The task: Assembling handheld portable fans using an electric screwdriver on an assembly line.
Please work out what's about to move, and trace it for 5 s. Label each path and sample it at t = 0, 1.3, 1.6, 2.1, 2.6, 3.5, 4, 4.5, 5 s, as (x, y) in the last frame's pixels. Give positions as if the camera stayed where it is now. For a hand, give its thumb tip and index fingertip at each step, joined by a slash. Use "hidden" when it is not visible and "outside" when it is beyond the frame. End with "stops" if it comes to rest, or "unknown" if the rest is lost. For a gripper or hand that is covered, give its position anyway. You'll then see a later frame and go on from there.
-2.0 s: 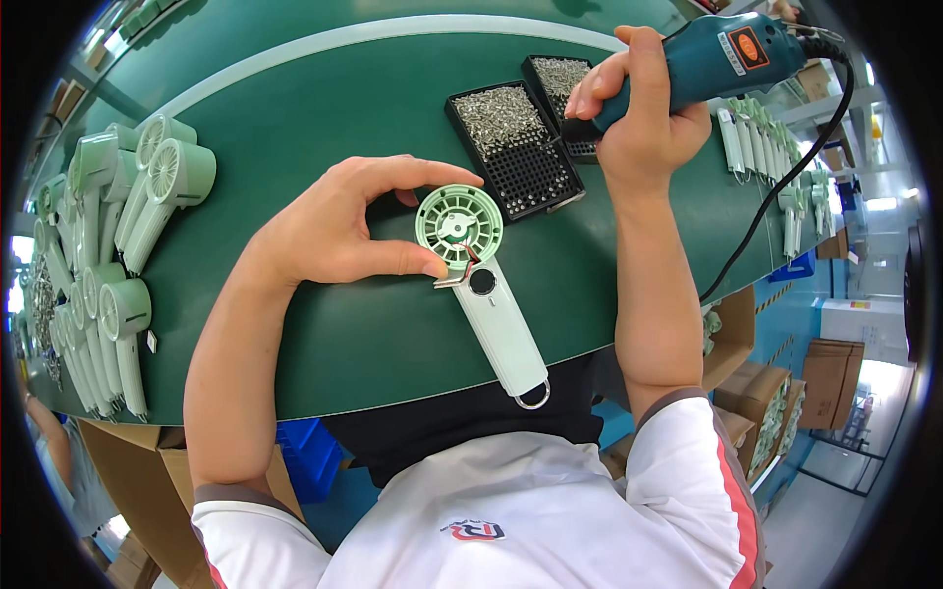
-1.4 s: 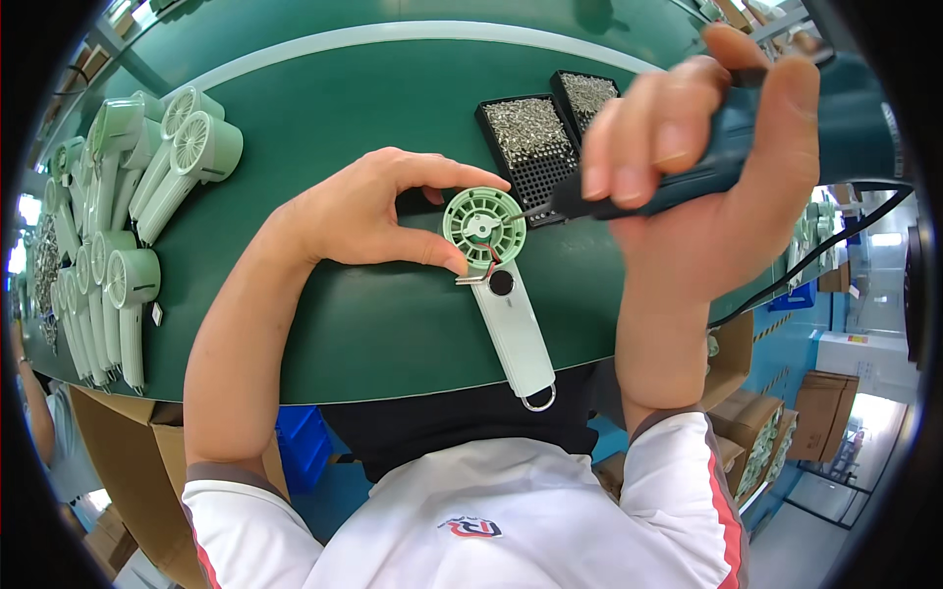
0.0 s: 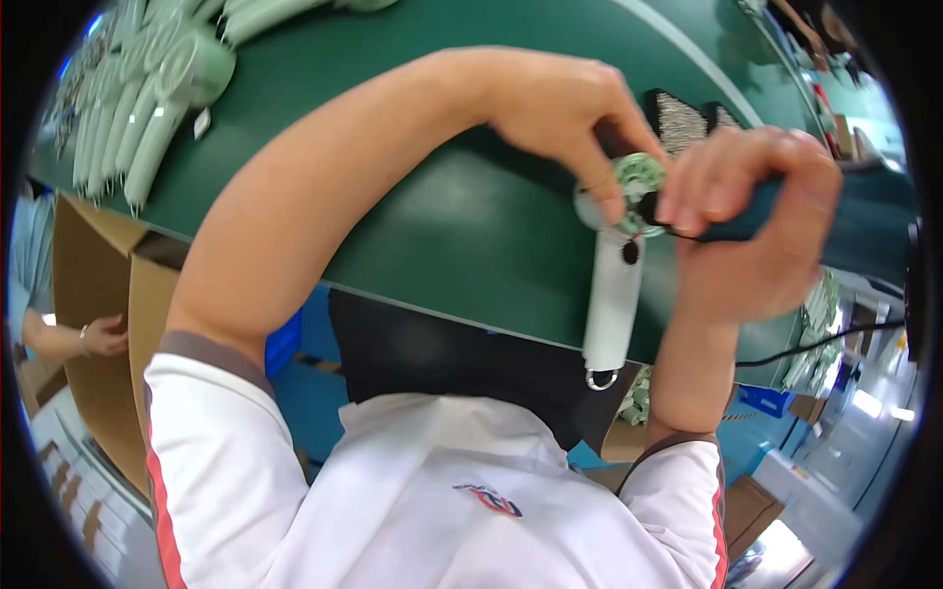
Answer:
teal electric screwdriver: (788, 214) (835, 208) (827, 201) (826, 189) (832, 196) (847, 259) (841, 234) (832, 235) (843, 227)
mint green handheld fan: (622, 262) (600, 253) (599, 255) (600, 253) (600, 254) (611, 255) (612, 256) (614, 257) (604, 252)
left hand: (611, 221)/(654, 177) (564, 218)/(627, 162) (565, 222)/(627, 162) (567, 221)/(627, 161) (566, 222)/(617, 158) (582, 222)/(643, 165) (585, 222)/(642, 165) (587, 217)/(645, 164) (570, 212)/(637, 167)
right hand: (820, 164)/(746, 152) (831, 158)/(810, 150) (825, 150)/(799, 156) (809, 141)/(788, 139) (816, 148)/(800, 139) (885, 252)/(854, 155) (828, 193)/(796, 138) (779, 174)/(760, 158) (840, 196)/(816, 154)

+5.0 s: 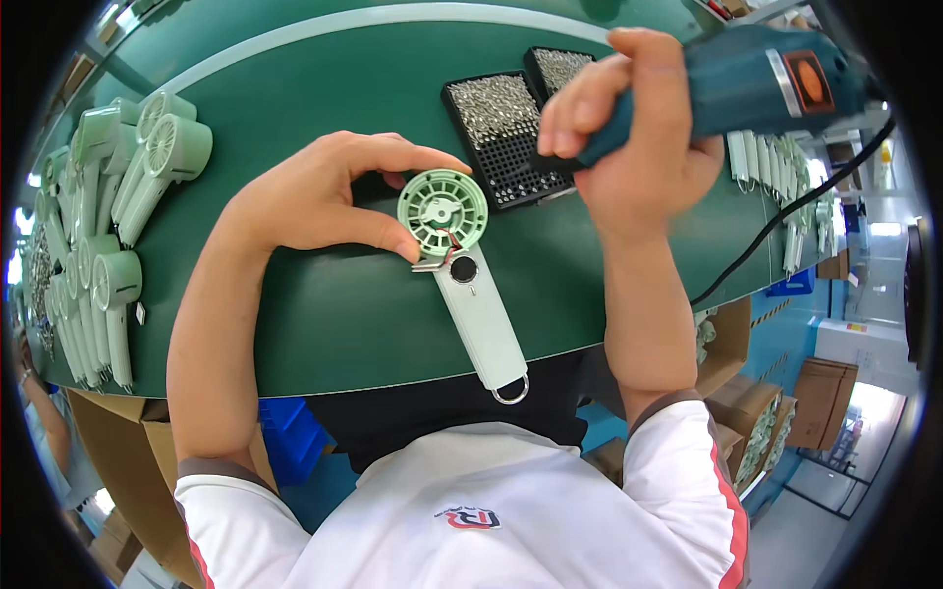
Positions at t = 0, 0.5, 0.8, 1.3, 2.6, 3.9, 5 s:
teal electric screwdriver: (707, 91) (655, 81) (641, 83) (649, 74) (577, 36) (719, 198) (699, 217)
mint green handheld fan: (464, 275) (468, 278) (466, 277) (466, 277) (470, 278) (466, 284) (489, 254)
left hand: (412, 257)/(462, 176) (414, 264)/(463, 175) (414, 264)/(458, 173) (418, 259)/(462, 173) (436, 253)/(466, 164) (435, 244)/(480, 163) (440, 154)/(463, 156)
right hand: (678, 56)/(612, 32) (581, 35)/(561, 44) (561, 45)/(544, 54) (563, 53)/(538, 48) (490, 5)/(441, 18) (707, 185)/(703, 194) (541, 323)/(570, 253)

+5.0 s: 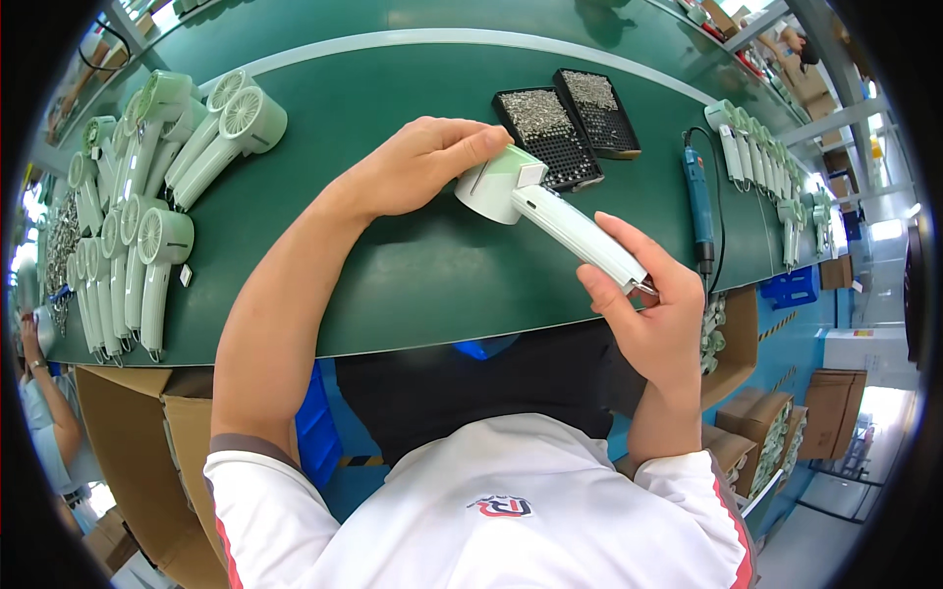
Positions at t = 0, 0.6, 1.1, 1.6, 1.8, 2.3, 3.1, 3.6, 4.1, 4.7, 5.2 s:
mint green handheld fan: (545, 211) (547, 196) (486, 209) (496, 223) (506, 223) (709, 108) (699, 126) (725, 134) stops
mint green handheld fan: (150, 130) (150, 130) (150, 130) (150, 130) (150, 130) (150, 130) (150, 130) (150, 130) (149, 132) (147, 112) (402, 110)
left hand: (498, 142)/(509, 151) (497, 216)/(510, 110) (496, 186)/(456, 86) (498, 190)/(471, 98) (499, 183)/(480, 95) (493, 155)/(496, 73) (509, 160)/(514, 119) (271, 139)/(258, 134) (142, 163)/(124, 154) (151, 135)/(135, 129) (425, 119)/(418, 132)
right hand: (583, 276)/(602, 220) (583, 277)/(603, 216) (499, 311)/(494, 290) (498, 316)/(499, 292) (506, 315)/(506, 291) (689, 156)/(723, 124) (708, 146)/(723, 148) (565, 92)/(563, 79) (514, 159)/(511, 152) (519, 165)/(518, 158) (469, 209)/(463, 140)

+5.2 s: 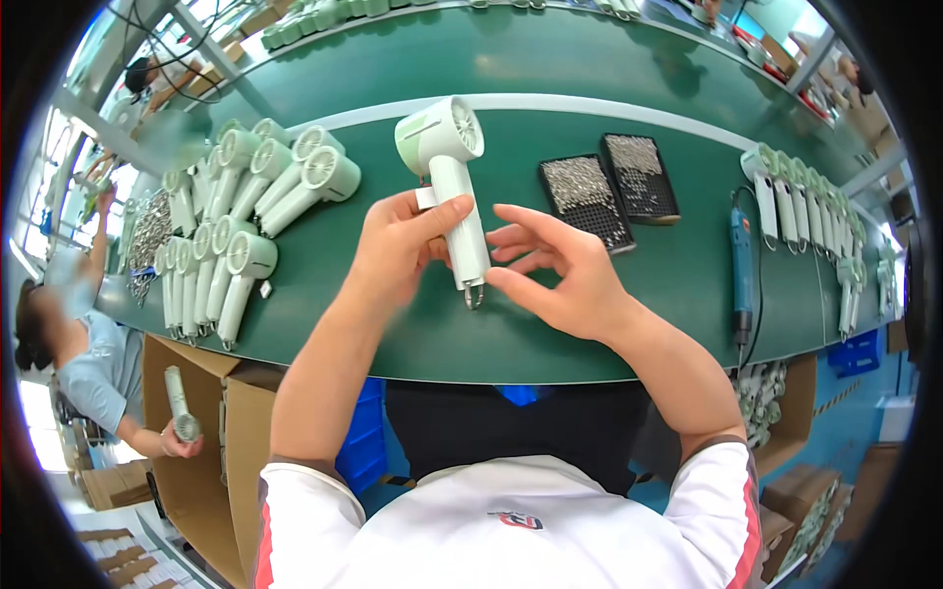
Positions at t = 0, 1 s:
mint green handheld fan: (451, 184) (512, 155)
left hand: (466, 195)/(467, 202) (525, 193)/(535, 200)
right hand: (503, 273)/(503, 212) (547, 246)/(557, 194)

